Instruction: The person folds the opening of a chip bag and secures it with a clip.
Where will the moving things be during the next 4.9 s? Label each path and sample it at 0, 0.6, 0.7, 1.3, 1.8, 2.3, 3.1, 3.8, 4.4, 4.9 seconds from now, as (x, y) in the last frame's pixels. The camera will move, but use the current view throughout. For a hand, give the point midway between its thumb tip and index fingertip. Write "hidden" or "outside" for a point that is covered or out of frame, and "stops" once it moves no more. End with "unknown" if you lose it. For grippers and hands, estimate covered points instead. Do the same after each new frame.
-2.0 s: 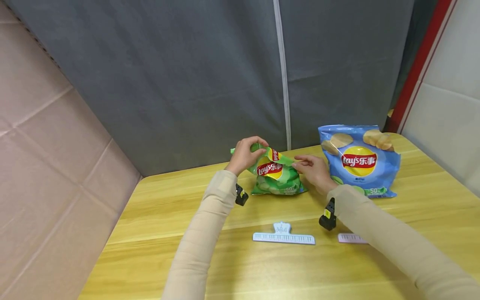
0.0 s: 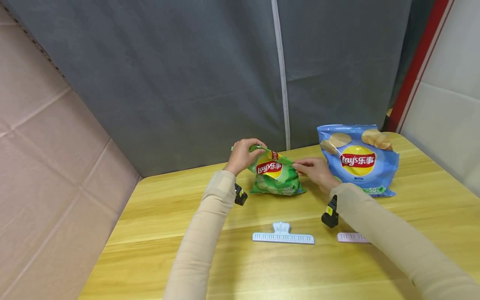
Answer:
right hand: (295, 164) (295, 165) (295, 164) (296, 164) (300, 164) (299, 175) (287, 198) (284, 215) (282, 228) (284, 231)

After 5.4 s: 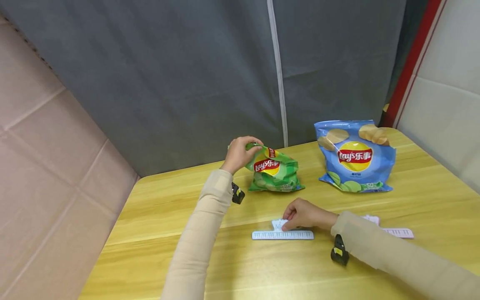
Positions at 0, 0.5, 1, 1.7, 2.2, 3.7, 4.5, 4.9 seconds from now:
light blue bag clip: (282, 233) (284, 231) (286, 230) (283, 227) (284, 213) (299, 171) (301, 164) (299, 164)
right hand: (284, 227) (284, 222) (283, 222) (282, 219) (286, 204) (309, 169) (310, 164) (309, 163)

